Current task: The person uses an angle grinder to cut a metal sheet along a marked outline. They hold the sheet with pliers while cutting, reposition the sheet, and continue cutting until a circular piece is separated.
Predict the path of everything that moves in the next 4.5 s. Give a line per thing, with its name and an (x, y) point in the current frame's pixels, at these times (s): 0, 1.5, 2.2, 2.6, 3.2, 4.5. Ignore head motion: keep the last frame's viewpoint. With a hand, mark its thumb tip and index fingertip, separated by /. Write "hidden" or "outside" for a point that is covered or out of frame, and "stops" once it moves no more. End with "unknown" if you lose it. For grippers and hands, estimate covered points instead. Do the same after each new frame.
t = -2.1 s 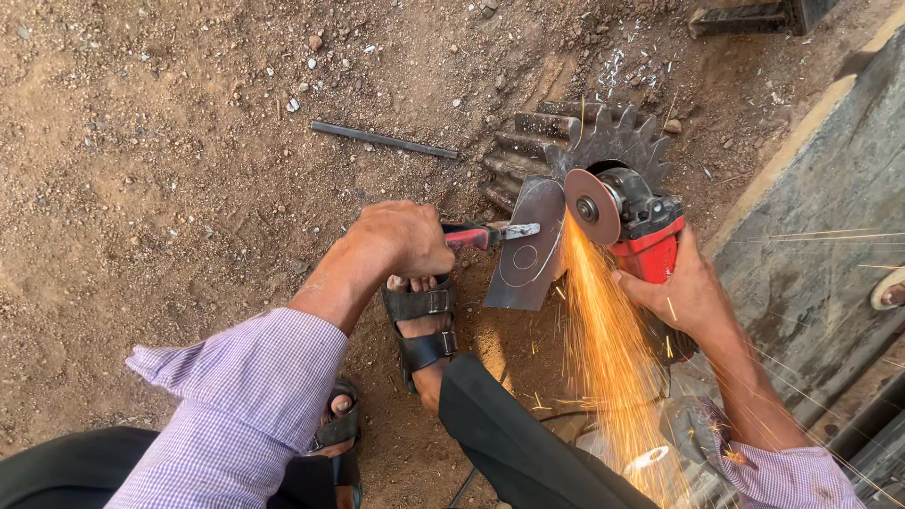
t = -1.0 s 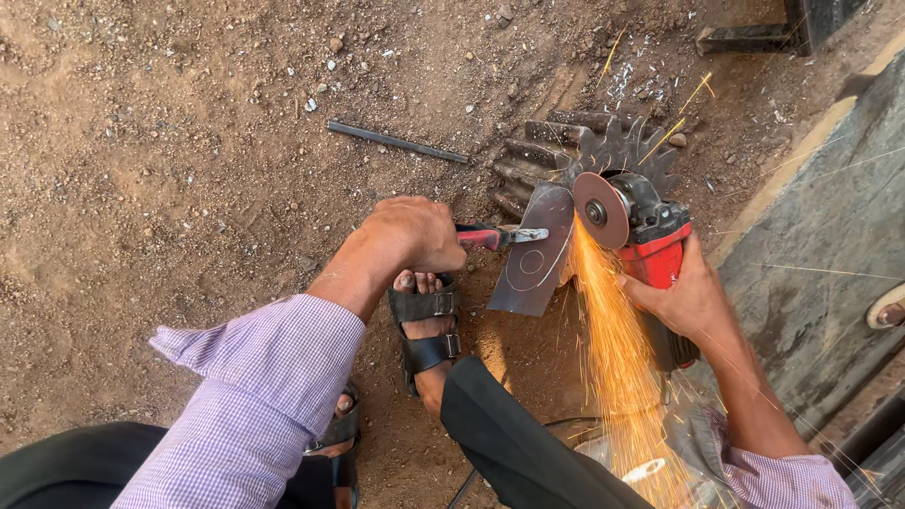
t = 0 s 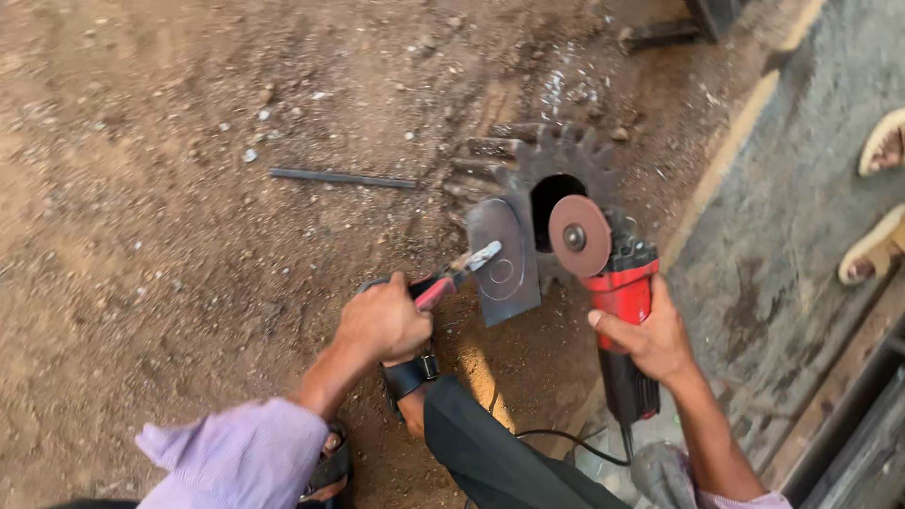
red and black angle grinder: (619, 294) (584, 346) (590, 321) (592, 323) (596, 309) (603, 288)
red-handled pliers: (450, 280) (434, 296) (445, 294) (445, 292) (448, 290) (455, 286)
left hand: (419, 316)/(396, 291) (417, 339)/(393, 312) (422, 329)/(398, 305) (421, 333)/(399, 311) (423, 328)/(401, 310) (427, 325)/(404, 303)
right hand: (596, 315)/(619, 276) (560, 368)/(595, 328) (565, 340)/(605, 295) (567, 343)/(610, 296) (571, 331)/(615, 282) (575, 312)/(628, 252)

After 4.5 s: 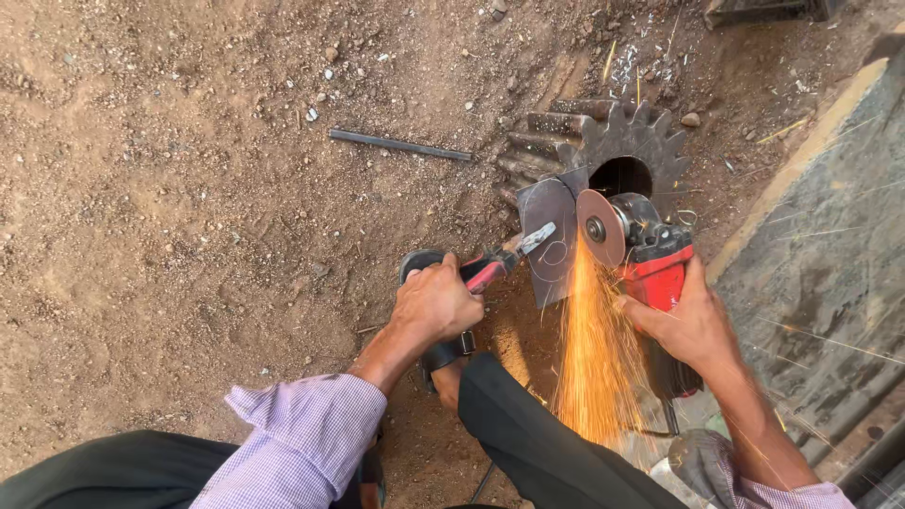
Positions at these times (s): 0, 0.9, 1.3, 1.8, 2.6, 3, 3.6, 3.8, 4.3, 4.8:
red and black angle grinder: (656, 280) (660, 263) (663, 257) (669, 244) (678, 231) (682, 225) (684, 216) (677, 212) (689, 288) (653, 350)
red-handled pliers: (502, 263) (504, 259) (506, 257) (506, 255) (508, 253) (508, 250) (507, 243) (506, 242) (475, 269) (457, 292)
metal sheet with marked outline: (553, 238) (555, 237) (555, 239) (554, 239) (554, 238) (555, 239) (553, 238) (554, 236) (545, 237) (514, 236)
left hand: (471, 299)/(448, 276) (471, 296)/(450, 270) (470, 294)/(450, 269) (470, 292)/(453, 268) (472, 291)/(453, 263) (466, 288)/(453, 258) (459, 272)/(451, 257) (459, 272)/(451, 249) (467, 299)/(450, 273) (470, 319)/(454, 309)
right hand: (623, 302)/(688, 245) (629, 286)/(681, 236) (633, 283)/(682, 230) (640, 275)/(691, 212) (651, 268)/(700, 197) (655, 261)/(701, 189) (660, 253)/(701, 182) (648, 245)/(688, 176) (658, 305)/(701, 258) (626, 364)/(663, 329)

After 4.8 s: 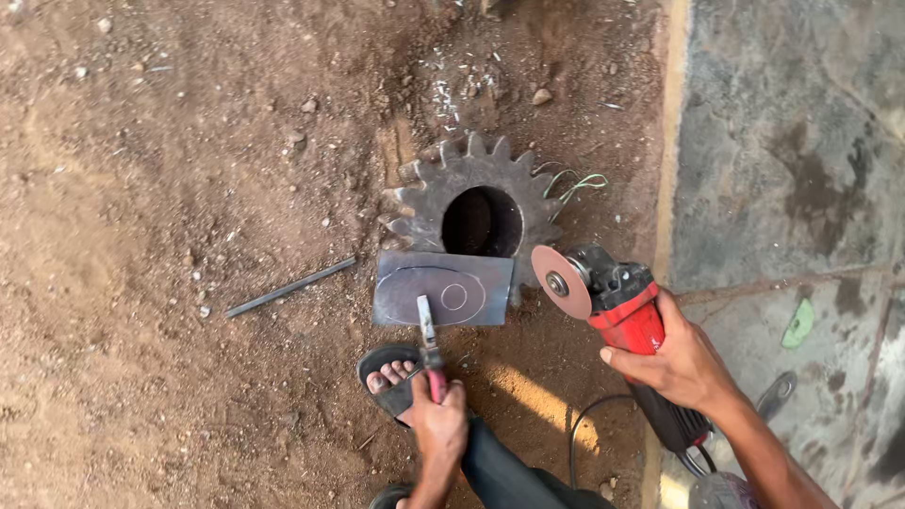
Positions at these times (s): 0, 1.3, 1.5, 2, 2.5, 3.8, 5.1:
red and black angle grinder: (629, 324) (624, 331) (624, 325) (632, 323) (640, 328) (631, 326) (596, 324)
red-handled pliers: (433, 361) (437, 358) (415, 389) (325, 328) (358, 321) (382, 380) (396, 381)
left hand: (455, 380)/(440, 375) (460, 379)/(408, 352) (429, 425)/(377, 379) (315, 367)/(308, 328) (344, 363)/(341, 312) (381, 411)/(368, 407) (369, 435)/(374, 414)
right hand: (605, 354)/(633, 294) (604, 353)/(619, 312) (606, 348)/(622, 311) (610, 343)/(633, 306) (617, 349)/(639, 309) (611, 352)/(631, 304) (577, 358)/(600, 303)

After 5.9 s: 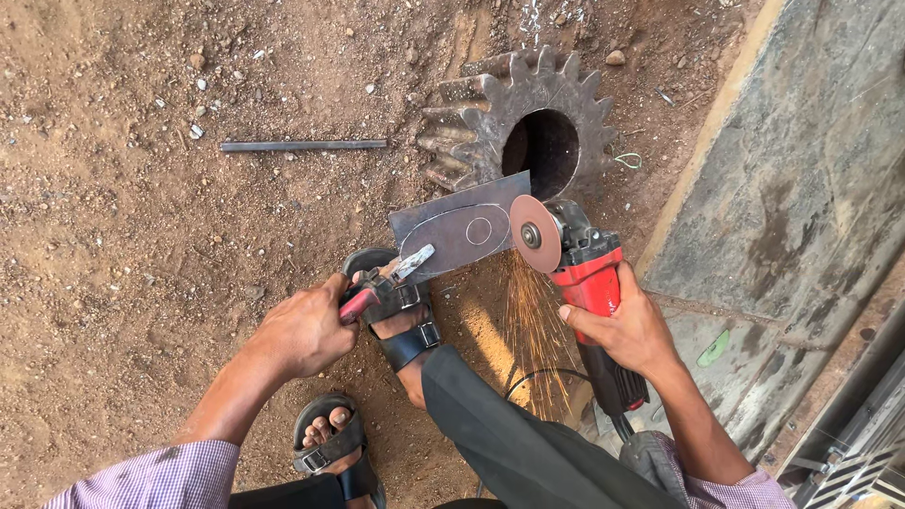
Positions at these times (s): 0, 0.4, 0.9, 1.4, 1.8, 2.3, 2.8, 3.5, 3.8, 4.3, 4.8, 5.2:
red and black angle grinder: (590, 286) (591, 287) (591, 286) (590, 288) (589, 289) (590, 291) (592, 295) (602, 274) stops
left hand: (336, 334)/(336, 300) (336, 335)/(339, 310) (340, 334)/(341, 306) (342, 337)/(342, 308) (347, 342)/(343, 309) (352, 344)/(349, 316) (356, 344)/(353, 320) (354, 321)/(341, 304) (358, 318)/(342, 286) (358, 325)/(346, 291) (386, 324)/(357, 292) (416, 317)/(358, 283)
right hand: (565, 312)/(596, 272) (566, 312)/(597, 273) (565, 311)/(597, 272) (564, 312)/(597, 271) (562, 312)/(596, 269) (566, 314)/(601, 268) (566, 315)/(606, 267) (577, 303)/(607, 256) (573, 298)/(604, 250) (569, 291)/(603, 243) (572, 293)/(610, 239) (570, 294)/(611, 241)

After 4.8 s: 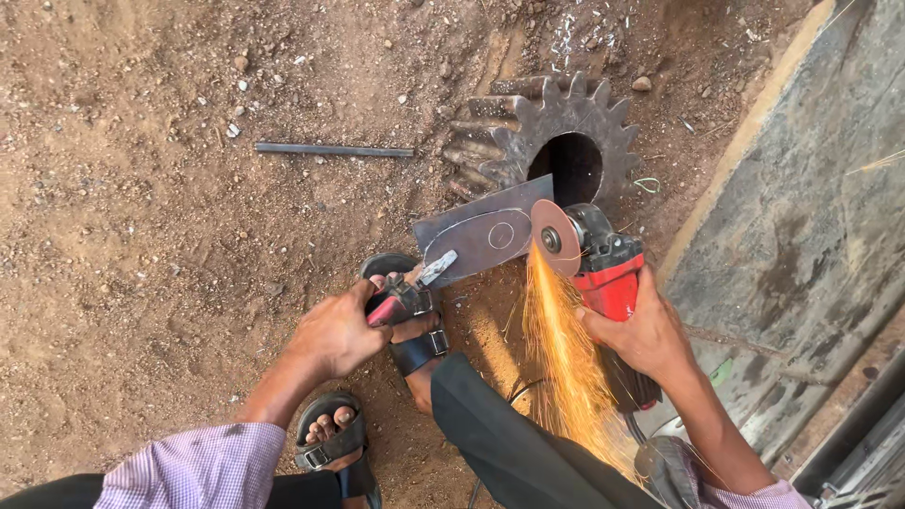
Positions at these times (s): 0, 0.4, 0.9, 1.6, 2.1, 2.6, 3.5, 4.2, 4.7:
red and black angle grinder: (609, 291) (609, 293) (606, 291) (607, 297) (603, 301) (602, 298) (608, 314) stops
metal sheet with marked outline: (484, 230) (486, 233) (486, 234) (487, 238) (487, 239) (489, 238) (494, 242) stops
left hand: (398, 331)/(371, 295) (429, 326)/(372, 287) (429, 327)/(372, 285) (432, 325)/(372, 282) (432, 326)/(373, 283) (433, 327)/(375, 286) (430, 323)/(383, 311) (432, 325)/(384, 305) (432, 325)/(386, 297)
right hand: (583, 314)/(625, 262) (581, 314)/(626, 265) (579, 314)/(622, 263) (579, 319)/(621, 264) (578, 322)/(621, 269) (575, 317)/(621, 265) (582, 334)/(623, 286) (580, 332)/(626, 285) (580, 337)/(633, 293)

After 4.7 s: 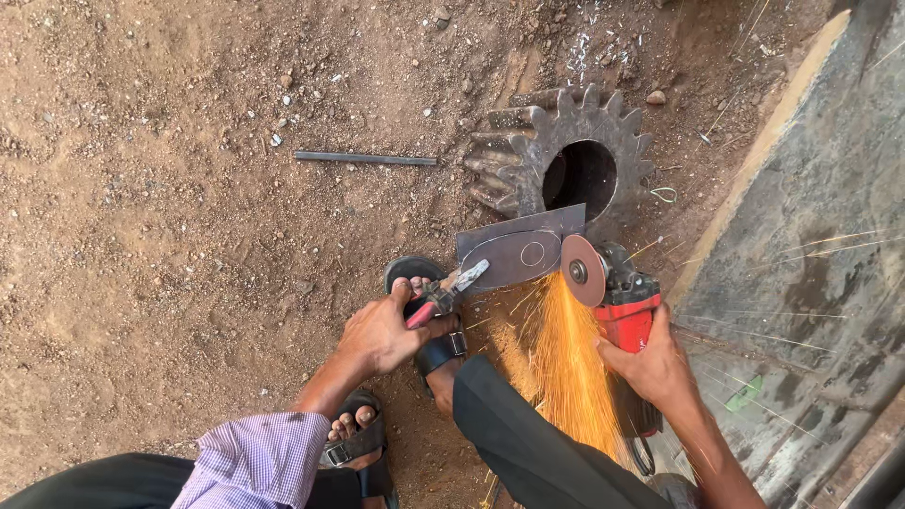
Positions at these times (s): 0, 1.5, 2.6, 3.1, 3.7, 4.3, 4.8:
red and black angle grinder: (626, 325) (621, 336) (650, 342) (639, 313) (626, 317) stops
red-handled pliers: (440, 301) (441, 301) (413, 253) (414, 244) (418, 267) stops
metal sheet with marked outline: (519, 249) (522, 252) (509, 231) (505, 230) (509, 238) stops
left hand: (453, 325)/(409, 299) (451, 326)/(410, 301) (391, 279)/(386, 255) (403, 259)/(374, 253) (405, 290)/(371, 279) stops
right hand: (600, 343)/(654, 301) (589, 349)/(644, 309) (623, 357)/(658, 318) (614, 335)/(644, 295) (601, 337)/(632, 301) stops

